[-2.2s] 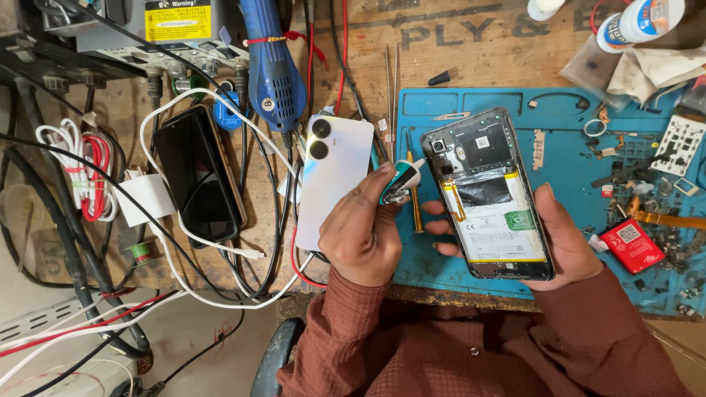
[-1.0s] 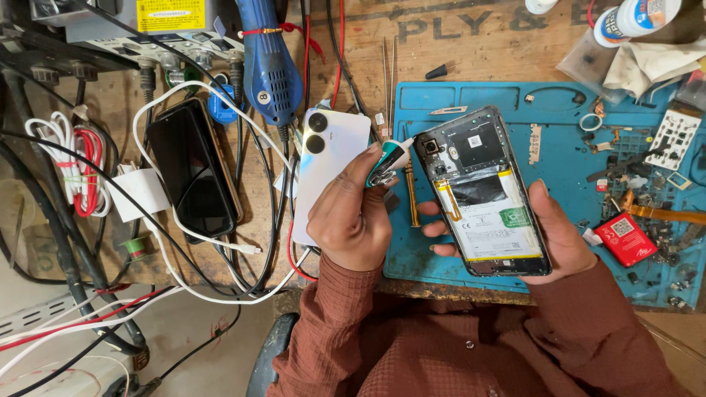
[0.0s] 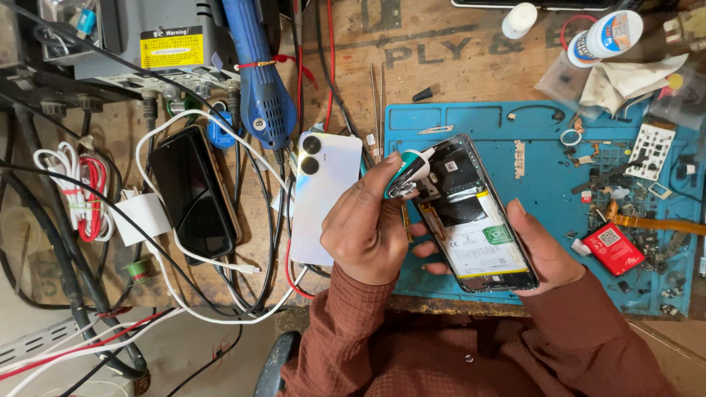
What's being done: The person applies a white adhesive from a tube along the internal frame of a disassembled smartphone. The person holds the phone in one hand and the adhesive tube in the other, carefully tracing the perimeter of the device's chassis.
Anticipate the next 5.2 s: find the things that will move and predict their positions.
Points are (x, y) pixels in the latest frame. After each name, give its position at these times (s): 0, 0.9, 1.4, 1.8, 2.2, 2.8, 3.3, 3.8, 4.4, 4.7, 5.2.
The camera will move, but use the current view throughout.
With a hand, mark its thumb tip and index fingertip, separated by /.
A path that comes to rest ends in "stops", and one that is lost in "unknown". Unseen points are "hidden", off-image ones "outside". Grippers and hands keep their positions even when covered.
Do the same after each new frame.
green and white adhesive tube: (408, 174) (435, 170) (431, 169) (411, 170) (392, 178) (375, 185) (371, 188) (370, 189) (376, 200) (370, 189) (376, 195)
left hand: (381, 194)/(393, 155) (409, 186)/(419, 152) (405, 184)/(414, 153) (390, 184)/(395, 154) (372, 192)/(374, 164) (358, 199)/(360, 171) (358, 200)/(353, 175) (360, 202)/(354, 177) (361, 213)/(360, 185) (354, 203)/(355, 176) (368, 203)/(358, 182)

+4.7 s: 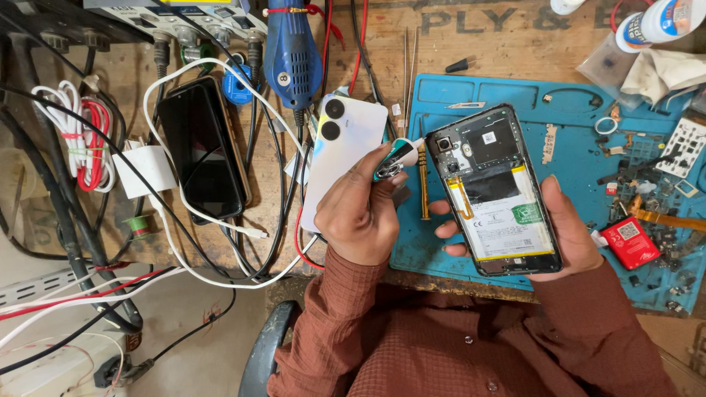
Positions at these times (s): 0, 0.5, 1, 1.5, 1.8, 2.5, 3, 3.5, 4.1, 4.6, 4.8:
green and white adhesive tube: (397, 159) (404, 165) (413, 157) (444, 142) (458, 142) (469, 159) (467, 157) (460, 149) (463, 164) (471, 170) (474, 175)
left hand: (377, 173)/(383, 143) (392, 174)/(388, 149) (399, 167)/(399, 138) (425, 157)/(427, 123) (438, 159)/(444, 122) (433, 176)/(455, 136) (431, 178)/(453, 138) (432, 168)/(447, 131) (437, 179)/(451, 146) (440, 186)/(458, 149) (442, 191)/(459, 153)
right hand: (558, 174)/(460, 172) (557, 176)/(458, 172) (554, 178)/(457, 170) (543, 183)/(454, 178) (537, 183)/(455, 179) stops

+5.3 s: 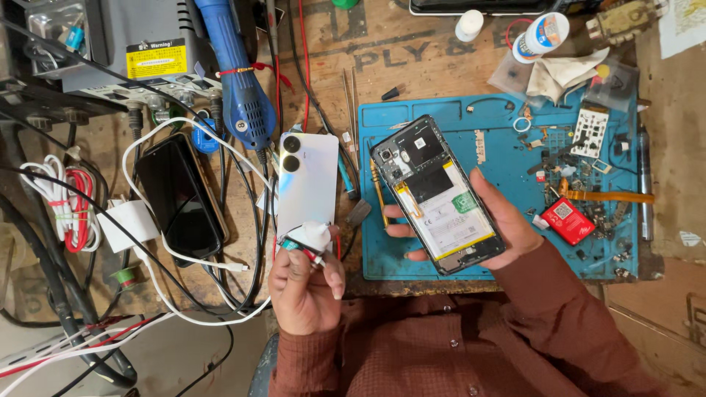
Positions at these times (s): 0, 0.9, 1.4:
open smartphone with exposed battery: (438, 195) (453, 232) (454, 226)
green and white adhesive tube: (307, 240) (357, 305) (280, 272)
left hand: (292, 255)/(318, 235) (341, 314)/(355, 290) (284, 284)/(272, 259)
right hand: (479, 166)/(408, 175) (493, 233)/(449, 210) (499, 219)/(480, 208)

